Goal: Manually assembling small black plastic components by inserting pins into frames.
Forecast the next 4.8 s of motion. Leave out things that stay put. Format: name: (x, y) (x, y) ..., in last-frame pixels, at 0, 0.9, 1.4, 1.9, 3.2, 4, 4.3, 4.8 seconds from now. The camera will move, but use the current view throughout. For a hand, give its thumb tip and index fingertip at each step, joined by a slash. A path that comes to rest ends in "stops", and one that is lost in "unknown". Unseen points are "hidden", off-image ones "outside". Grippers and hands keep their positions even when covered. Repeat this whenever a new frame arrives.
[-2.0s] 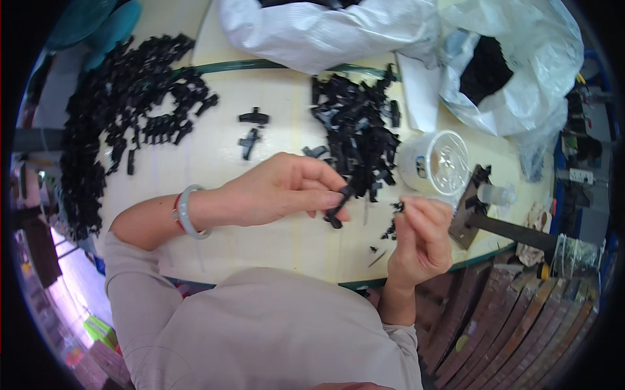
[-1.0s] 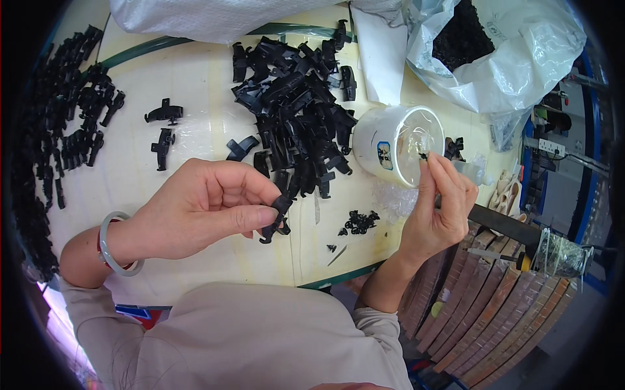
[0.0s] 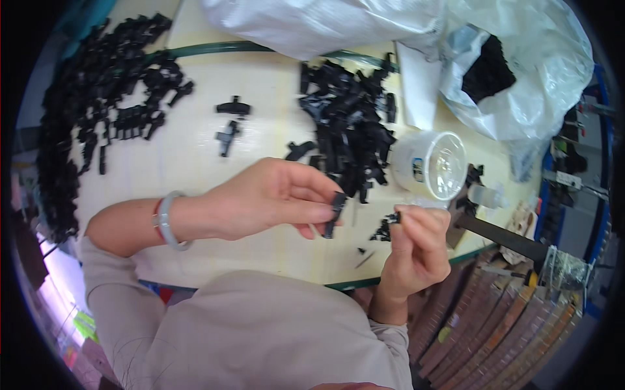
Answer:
black plastic frame: (333, 214) (331, 211) (199, 122) (192, 126) stops
black plastic frame: (300, 150) (300, 150) (300, 150) (300, 150) (294, 156) (339, 206) (343, 209) (344, 214)
small black pin: (361, 251) (361, 251) (361, 251) (351, 258) (439, 170) (435, 202) (367, 208) (359, 202)
left hand: (326, 213)/(338, 202) (323, 209)/(335, 195) (216, 130)/(222, 110) (322, 265)/(344, 257) (283, 158)/(284, 140) (332, 206)/(341, 197) (338, 210)/(350, 202) (338, 213)/(350, 204)
right hand: (385, 223)/(402, 216) (333, 232)/(348, 202) (374, 260)/(380, 247) (348, 262)/(352, 252) (441, 180)/(450, 172) (425, 209)/(439, 201) (361, 219)/(375, 207) (358, 211)/(366, 205)

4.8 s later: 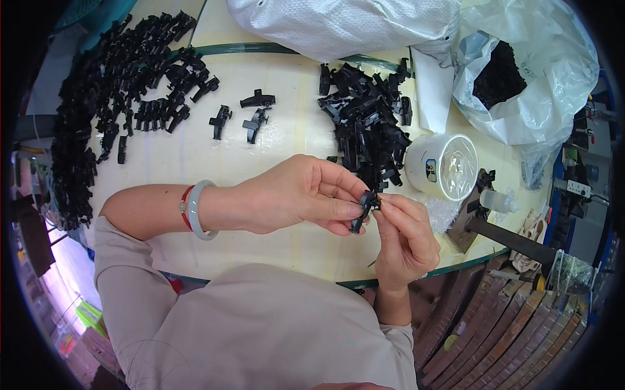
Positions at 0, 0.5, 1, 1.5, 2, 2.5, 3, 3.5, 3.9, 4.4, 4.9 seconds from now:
black plastic frame: (361, 212) (354, 194) (263, 127) stops
black plastic frame: (331, 170) (331, 170) (331, 170) (331, 170) (331, 170) (331, 170) (333, 170) (343, 169) (347, 201) (351, 210) (356, 209)
small black pin: hidden hidden (380, 235) (365, 262) (351, 252) (459, 184) (457, 174) (470, 185) (390, 219) (387, 215) (389, 214)
left hand: (356, 210)/(367, 202) (341, 194)/(354, 185) (248, 125)/(253, 110) (364, 251)/(350, 277) (346, 256)/(339, 260) (320, 167)/(317, 140) (323, 183)/(324, 156) (331, 169)/(339, 157) (345, 192)/(355, 188) (345, 210)/(358, 203) (349, 207)/(357, 200)
right hand: (375, 210)/(383, 204) (388, 223)/(420, 192) (387, 244)/(391, 236) (359, 266)/(367, 263) (348, 262)/(356, 249) (458, 193)/(471, 189) (456, 183)/(466, 176) (465, 193)/(475, 187) (381, 227)/(397, 215) (379, 222)/(393, 215) (380, 220)/(394, 211)

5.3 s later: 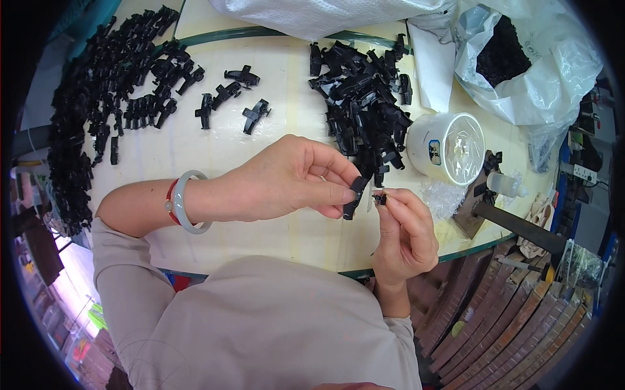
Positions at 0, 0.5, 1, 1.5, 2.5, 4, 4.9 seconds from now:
black plastic frame: (354, 198) (355, 203) (356, 200) (356, 204) (278, 132) hidden (209, 107)
left hand: (348, 196)/(356, 186) (349, 201)/(358, 192) (350, 199)/(359, 192) (351, 203)/(360, 195) (268, 130)/(277, 117) (236, 126)/(243, 103) (303, 186)/(316, 174)
right hand: (376, 205)/(389, 196) (372, 205)/(383, 195) (390, 196)/(388, 184) (375, 206)/(383, 195) (438, 222)/(456, 206) (431, 187)/(493, 118) (389, 227)/(400, 219)

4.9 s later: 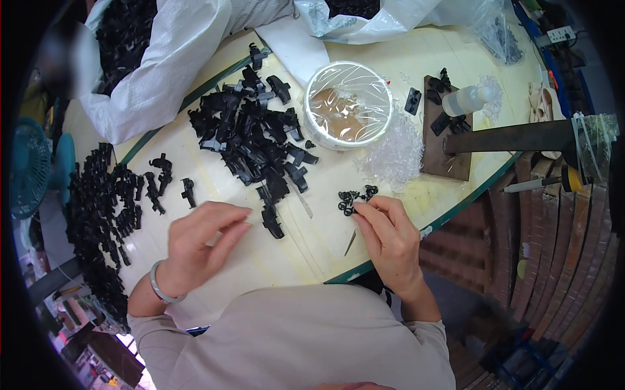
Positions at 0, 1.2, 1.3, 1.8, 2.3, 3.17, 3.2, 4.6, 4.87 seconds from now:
small black pin: (351, 210) (355, 223) (356, 227) (362, 224) (356, 213) (363, 201) (362, 202) (363, 112) (381, 115)
left hand: (242, 225)/(242, 211) (342, 223)/(349, 227) (343, 227)/(349, 235) (348, 236)/(349, 231) (340, 217)/(334, 216) (347, 216)/(354, 211) stops
right hand: (359, 218)/(362, 205) (354, 234)/(360, 222) (357, 235)/(359, 222) (365, 230)/(362, 214) (360, 223)/(359, 204) (368, 209)/(365, 194) (367, 209)/(365, 194) (374, 123)/(366, 105) (389, 125)/(384, 107)

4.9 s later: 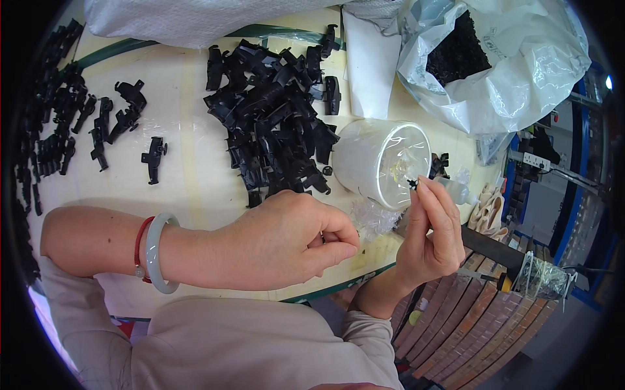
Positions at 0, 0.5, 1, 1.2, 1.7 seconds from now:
small black pin: (412, 183) (401, 183) (403, 182) (412, 185) (413, 209)
left hand: (351, 257)/(348, 253) (349, 257)/(347, 252) (349, 257)/(346, 253) (351, 258)/(347, 254) (228, 177)/(232, 161)
right hand: (409, 193)/(424, 183) (401, 194)/(412, 183) (404, 192)/(415, 182) (408, 194)/(421, 185) (406, 218)/(419, 211)

